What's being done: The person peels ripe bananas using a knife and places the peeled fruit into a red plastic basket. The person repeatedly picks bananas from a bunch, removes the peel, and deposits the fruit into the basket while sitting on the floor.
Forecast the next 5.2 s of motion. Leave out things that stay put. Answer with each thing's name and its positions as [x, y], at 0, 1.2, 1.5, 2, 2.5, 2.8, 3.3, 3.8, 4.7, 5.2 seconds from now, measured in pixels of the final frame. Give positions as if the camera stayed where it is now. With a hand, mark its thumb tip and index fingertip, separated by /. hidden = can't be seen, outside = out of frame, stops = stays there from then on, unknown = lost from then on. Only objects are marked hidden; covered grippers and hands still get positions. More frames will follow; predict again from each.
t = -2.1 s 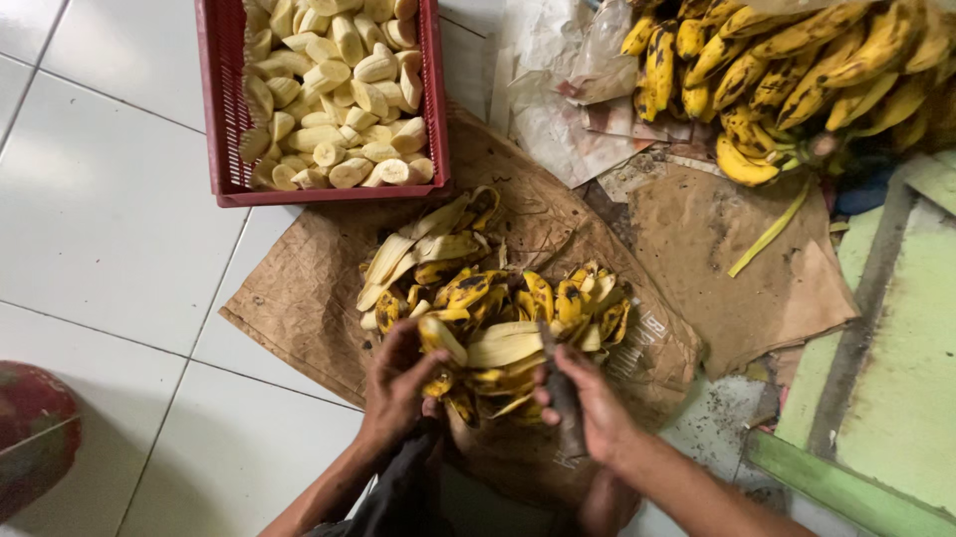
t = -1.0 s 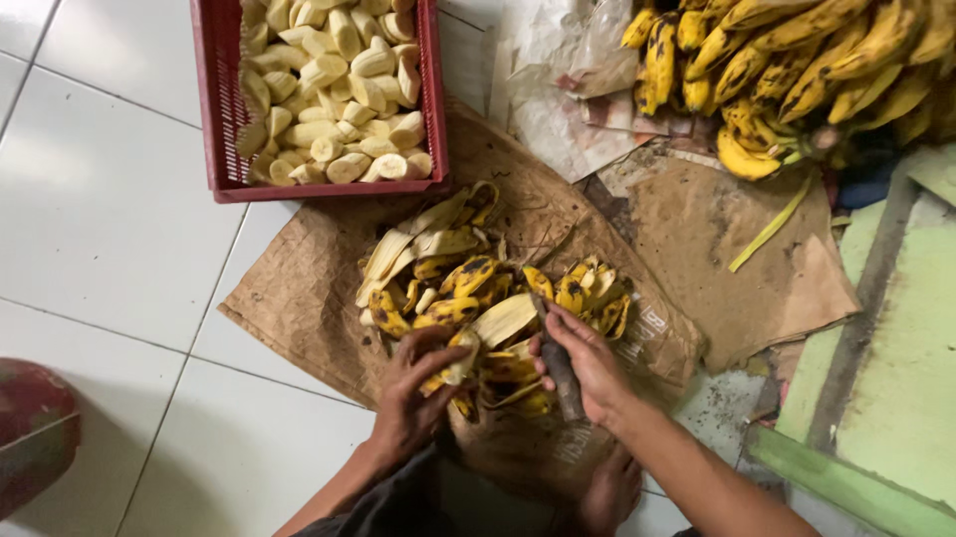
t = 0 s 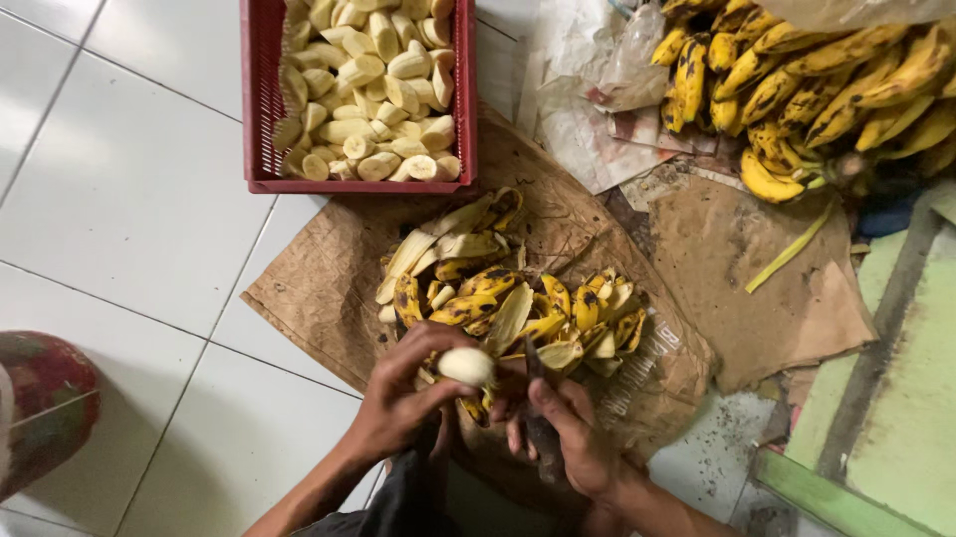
knife with dark handle: [539, 415] [501, 398] [553, 369] [485, 387] [487, 375] [484, 337] [467, 323] [475, 323] [462, 317] [535, 342]
ripe banana: [466, 365] [456, 330] [436, 301] [458, 298] [460, 301] [394, 193] [442, 231] [397, 171] [441, 236] [299, 137]
left hand: [475, 388]/[475, 350] [462, 350]/[461, 312] [421, 302]/[446, 277] [454, 316]/[465, 280] [465, 320]/[468, 289] [366, 167]/[386, 143] [440, 250]/[449, 211] [365, 153]/[395, 142] [435, 262]/[443, 224] [318, 186]/[318, 131]
right hand: [540, 379]/[495, 368] [504, 358]/[484, 317] [548, 330]/[536, 344] [481, 351]/[491, 295] [478, 337]/[479, 294] [473, 289]/[481, 241] [459, 282]/[480, 225] [462, 282]/[472, 240] [446, 275]/[468, 218] [528, 293]/[526, 256]

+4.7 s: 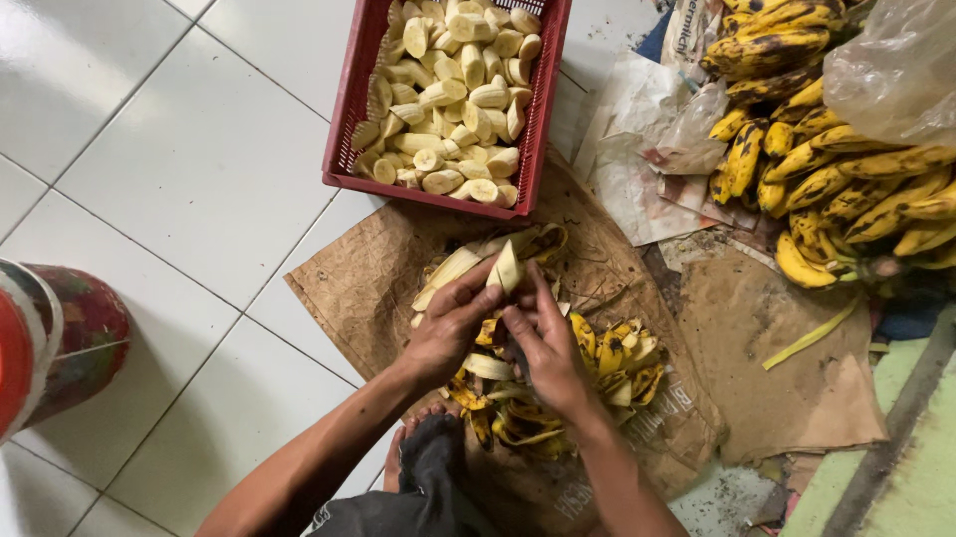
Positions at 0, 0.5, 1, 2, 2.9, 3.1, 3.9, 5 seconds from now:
knife with dark handle: [517, 351] [579, 388] [706, 453] [639, 425] [730, 434] [739, 440] stops
ripe banana: [505, 270] [392, 155] hidden hidden hidden hidden hidden hidden
bunch of spotted yellow bananas: [890, 203] [890, 203] [890, 203] [890, 203] [890, 203] [890, 203] outside [953, 253]
pile of banana peels: [535, 343] [535, 343] [534, 353] [530, 357] [554, 351] [547, 343] stops
left hand: [496, 293]/[507, 259] [397, 201]/[410, 154] [533, 437]/[615, 415] [472, 346]/[494, 341] [597, 451]/[605, 369] [587, 392]/[600, 362] [594, 393]/[602, 368] [591, 385]/[605, 363]
right hand: [504, 307]/[530, 257] [576, 339]/[575, 303] [685, 406]/[671, 379] [583, 437]/[582, 408] [698, 431]/[729, 404] [826, 367]/[832, 355] outside [879, 288]/outside

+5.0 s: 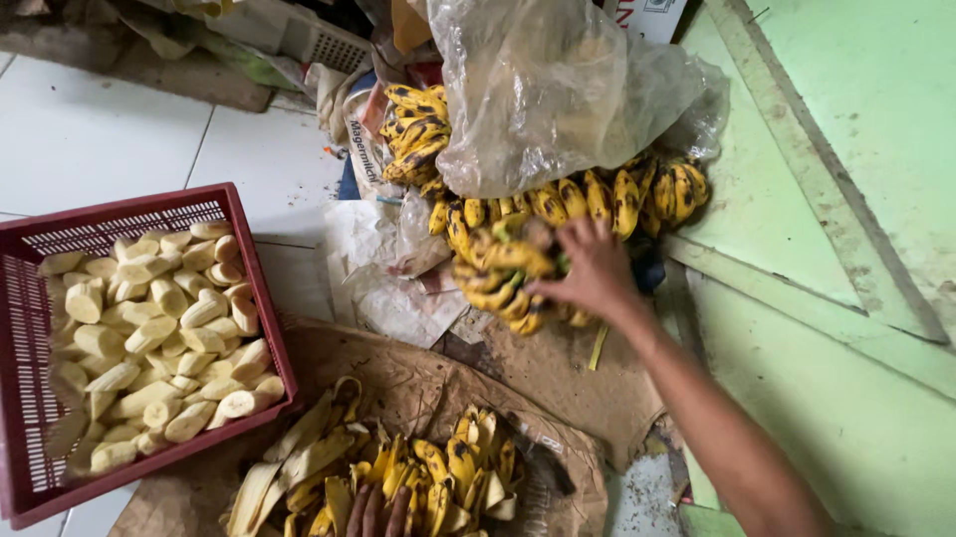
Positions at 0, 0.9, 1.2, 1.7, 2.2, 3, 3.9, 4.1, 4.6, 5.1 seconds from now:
knife with dark handle: [544, 465] [544, 465] [544, 465] [544, 465] [512, 448] [447, 495] outside outside [439, 501] outside
ripe banana: hidden hidden hidden outside outside [381, 529] outside outside outside [314, 517]
bunch of spotted yellow bananas: [515, 276] [467, 383] [409, 417] [367, 477] [318, 462] stops
left hand: [413, 501]/[412, 473] outside/[348, 516] [334, 500]/[387, 479] [282, 445]/[292, 416] outside/[364, 489] outside/[366, 505] outside/[342, 529] outside outside/[261, 536] outside/[292, 512]
right hand: [532, 300]/[558, 237] [487, 399]/[494, 364] [445, 417]/[454, 422] [505, 523]/[510, 489] [513, 463]/[505, 421] [436, 508]/[422, 464] outside/[383, 523] outside [431, 451]/[421, 465] [362, 526]/[332, 489]

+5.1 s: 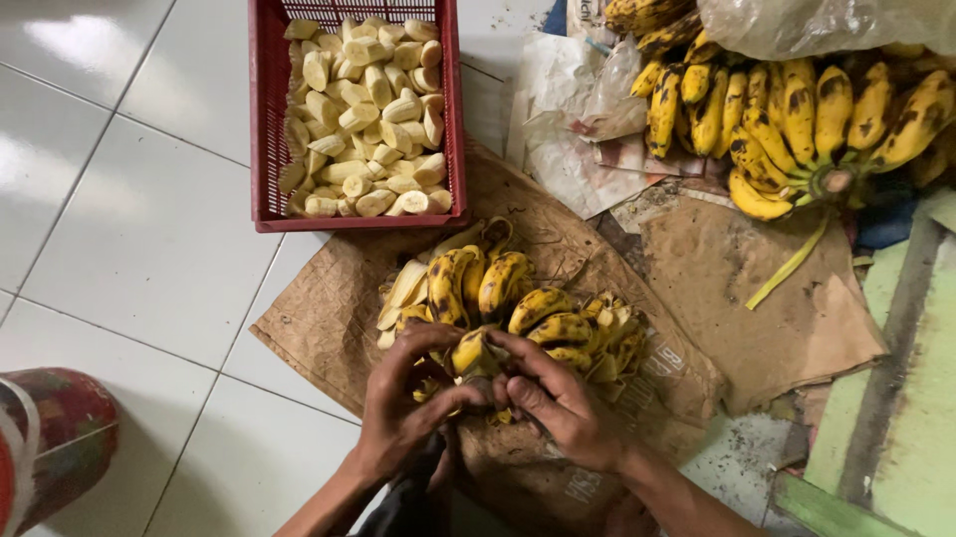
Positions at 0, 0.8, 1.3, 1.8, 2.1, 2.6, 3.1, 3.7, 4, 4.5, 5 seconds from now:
knife with dark handle: [515, 400] [531, 375] [535, 399] [505, 387] [484, 395] [472, 397] [487, 355] [481, 356] [484, 360] [490, 351] [487, 358]
ripe banana: [472, 352] [457, 348] [446, 391] [410, 302] [433, 294] [448, 301] [389, 182] [453, 248] [450, 246] [444, 230] [461, 263]
left hand: [468, 380]/[456, 340] [468, 397]/[455, 363] [446, 412]/[437, 374] [387, 321]/[411, 276] [431, 321]/[437, 275] [443, 329]/[450, 286] [368, 163]/[406, 148] [449, 274]/[454, 228] [443, 251]/[457, 231] [439, 260]/[437, 213] [455, 293]/[458, 244]
right hand: [515, 382]/[492, 334] [528, 329]/[504, 292] [524, 380]/[491, 376] [504, 361]/[493, 309] [487, 353]/[482, 298] [466, 356]/[470, 296] [483, 297]/[484, 247] [470, 305]/[486, 245] [470, 295]/[469, 256] [488, 301]/[502, 248] [472, 307]/[467, 270]

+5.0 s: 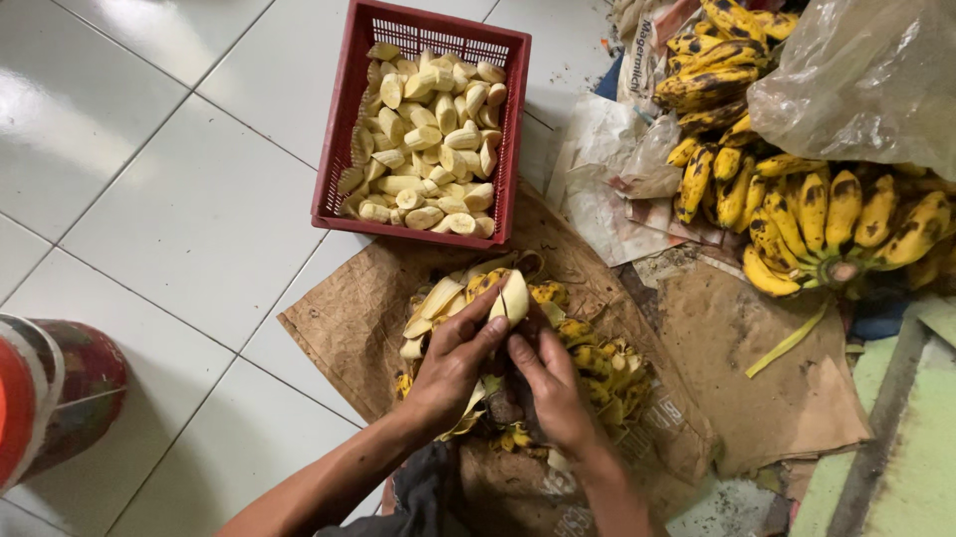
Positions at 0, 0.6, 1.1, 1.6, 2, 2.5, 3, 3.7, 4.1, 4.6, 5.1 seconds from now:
knife with dark handle: [523, 391] [601, 387] [630, 397] [584, 449] [582, 487] [579, 437] [574, 439] [598, 403] [597, 447] [564, 448] [541, 427]
ripe banana: [511, 298] [397, 191] hidden hidden hidden hidden hidden hidden hidden hidden hidden
ripe banana: hidden hidden hidden [591, 350] [561, 405] [508, 347] [529, 358] [516, 360] [485, 377] [456, 374] [458, 312]
left hand: [504, 324]/[511, 281] [396, 194]/[406, 170] [553, 291]/[548, 273] [565, 386]/[576, 338] [547, 427]/[562, 390] [513, 366]/[511, 335] [525, 374]/[534, 348] [519, 389]/[527, 368] [484, 386]/[479, 365] [482, 396]/[481, 344] [455, 332]/[467, 288]
right hand: [514, 340]/[509, 307] [611, 345]/[597, 313] [651, 349]/[621, 327] [595, 410]/[569, 399] [593, 431]/[571, 413] [600, 390]/[569, 379] [571, 417]/[558, 358] [611, 359]/[592, 342] [613, 402]/[585, 375] [579, 417]/[536, 387] [549, 383]/[527, 342]

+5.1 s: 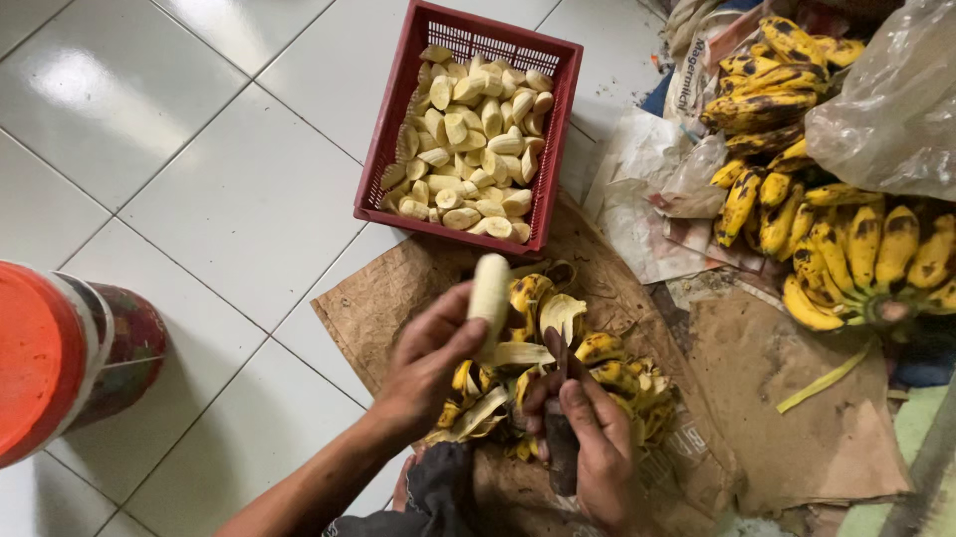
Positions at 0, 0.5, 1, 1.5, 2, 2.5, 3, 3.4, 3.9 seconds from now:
knife with dark handle: [562, 425] [555, 430] [549, 427] [562, 387] [554, 390] [552, 388] [556, 387] [549, 389] [592, 414]
ripe banana: [487, 303] [521, 311] [531, 330] [499, 211] [536, 288] [497, 195] [542, 278] [544, 302] [458, 191]
left hand: [484, 322]/[497, 280] [517, 333]/[531, 304] [533, 354]/[538, 318] [489, 193]/[519, 189] [536, 308]/[543, 265] [487, 175]/[513, 183] [537, 298]/[543, 262] [530, 315]/[544, 284] [460, 207]/[476, 178]
right hand: [573, 381]/[552, 339] [556, 384]/[564, 321] [543, 378]/[553, 322] [563, 334]/[566, 293] [552, 341]/[570, 288] [553, 341]/[559, 303] [551, 334]/[573, 283] [546, 332]/[551, 295] [600, 364]/[597, 319]

